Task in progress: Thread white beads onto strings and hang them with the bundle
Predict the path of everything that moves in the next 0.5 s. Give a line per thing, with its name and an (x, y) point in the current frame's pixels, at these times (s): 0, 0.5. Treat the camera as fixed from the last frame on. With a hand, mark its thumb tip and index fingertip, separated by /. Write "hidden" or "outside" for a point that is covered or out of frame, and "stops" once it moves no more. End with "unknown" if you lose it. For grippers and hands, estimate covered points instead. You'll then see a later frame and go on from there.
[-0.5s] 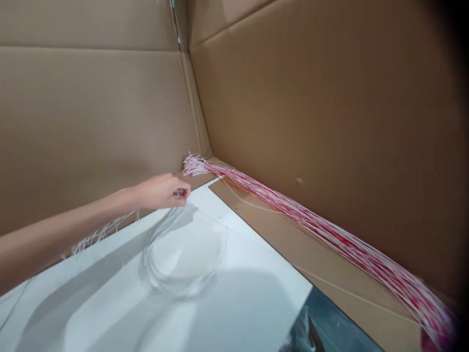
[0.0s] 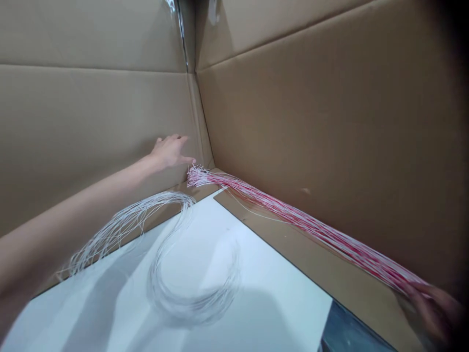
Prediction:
left hand: (194, 161)/(188, 139) (102, 225)/(92, 197)

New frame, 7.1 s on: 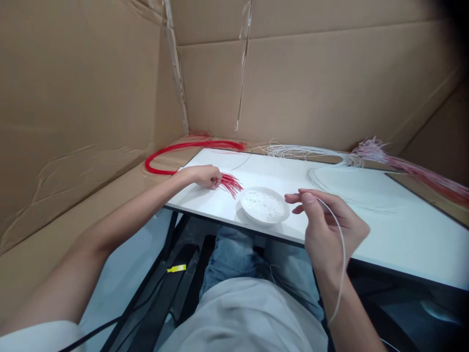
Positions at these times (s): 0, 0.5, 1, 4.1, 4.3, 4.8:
single white string: (337, 223) (268, 253) (228, 221) (366, 338) (378, 336) (271, 277)
single red string: hidden hidden hidden (301, 327) (308, 325) (293, 299)
left hand: (215, 189)/(214, 189) (222, 189)/(216, 188) (208, 185)/(204, 182) (321, 228)/(309, 228) (331, 226)/(316, 230) (274, 247)/(257, 253)
right hand: (303, 192)/(298, 192) (237, 222)/(232, 218) (204, 186)/(199, 184) (318, 255)/(298, 254) (327, 264)/(314, 251) unknown

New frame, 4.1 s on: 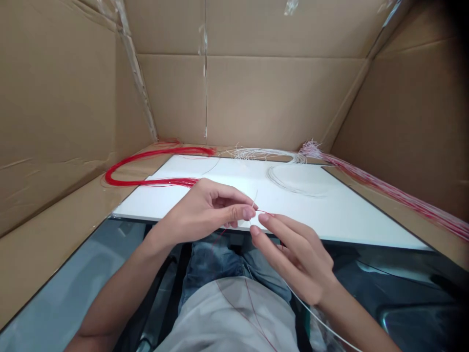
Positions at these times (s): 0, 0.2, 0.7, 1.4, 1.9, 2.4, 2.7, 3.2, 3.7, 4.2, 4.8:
single white string: (293, 291) (300, 287) (226, 263) (266, 252) (260, 235) (261, 235) (256, 211) (250, 208) (251, 204) (258, 198) (250, 200)
single red string: (250, 298) (256, 295) (243, 276) (277, 275) (262, 280) (267, 288) (264, 287) (260, 287) (264, 286) (259, 289) (259, 289)
left hand: (261, 214)/(256, 216) (270, 211)/(262, 217) (228, 236)/(216, 246) (257, 218)/(253, 230) (260, 204)/(255, 213) (257, 205)/(257, 213) (251, 201)/(248, 205) (249, 200)/(247, 208) (249, 200)/(248, 206) (213, 199)/(212, 207) (229, 208)/(231, 207)
right hand: (267, 238)/(249, 239) (272, 243)/(257, 233) unknown

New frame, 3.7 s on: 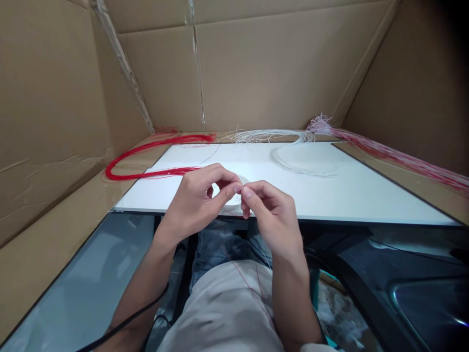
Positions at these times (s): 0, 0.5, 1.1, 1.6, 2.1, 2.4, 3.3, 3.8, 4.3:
single white string: (244, 189) (253, 182) (244, 185) (236, 187) (244, 194) (244, 194) (243, 192) (245, 189) (245, 189)
single red string: (257, 274) (255, 275) (255, 275) (257, 271) (248, 234) (248, 236) (247, 236) stops
small white bead: hidden hidden hidden (231, 184) (239, 186) (241, 186) stops
left hand: (241, 184)/(240, 191) (209, 187)/(208, 195) (226, 195)/(228, 193) (234, 183)/(234, 185) (243, 188)/(247, 186) stops
right hand: (240, 189)/(237, 197) (253, 183)/(249, 190) (245, 186)/(241, 193) (239, 186)/(238, 199) (244, 189)/(246, 206) (244, 189)/(246, 207) (244, 189)/(244, 204) (248, 186)/(246, 201) (248, 186)/(246, 201)

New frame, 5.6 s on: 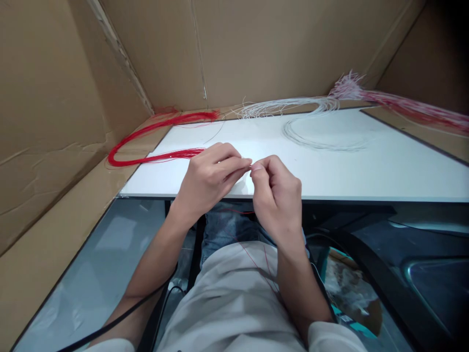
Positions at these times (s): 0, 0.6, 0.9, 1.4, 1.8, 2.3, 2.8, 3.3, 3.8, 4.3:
single white string: (251, 167) (237, 162) (239, 160) (236, 161) (236, 162) (232, 161) (236, 159) (249, 165) (247, 163) (244, 162)
single red string: (265, 254) (262, 254) (262, 255) (239, 205) (239, 204) (242, 207) (243, 214) (246, 217) stops
left hand: (251, 166)/(251, 167) (239, 166)/(239, 166) (235, 167)/(238, 164) (237, 166)/(235, 163) (239, 167)/(234, 165) (235, 164)/(231, 167) (230, 158)/(228, 162) (232, 167)/(230, 168) (230, 171)/(233, 172) (245, 162)/(240, 163)
right hand: (255, 166)/(254, 180) (237, 164)/(237, 174) (236, 162)/(236, 172) (237, 164)/(236, 175) (236, 164)/(235, 172) (229, 167)/(230, 167) (240, 164)/(239, 164) (241, 161)/(239, 169) stops

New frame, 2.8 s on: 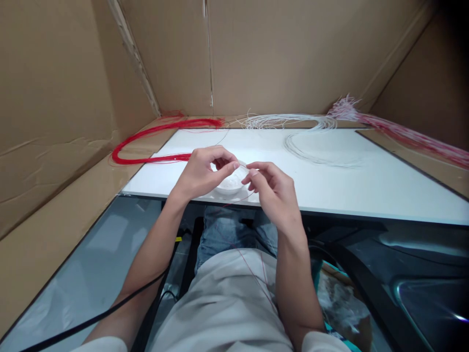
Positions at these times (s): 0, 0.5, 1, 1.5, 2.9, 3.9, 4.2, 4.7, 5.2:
single white string: (245, 166) (256, 172) (254, 170) stops
left hand: (240, 164)/(237, 168) (240, 173)/(237, 174) (236, 177)/(238, 178) (255, 169)/(249, 170) (252, 172)/(252, 172) (250, 173)/(251, 174) (249, 173)/(251, 174) (250, 173)/(252, 175) (253, 174)/(251, 176)
right hand: (249, 171)/(247, 171) (250, 168)/(246, 175) (249, 166)/(246, 173) (252, 166)/(248, 175) (254, 171)/(250, 179) stops

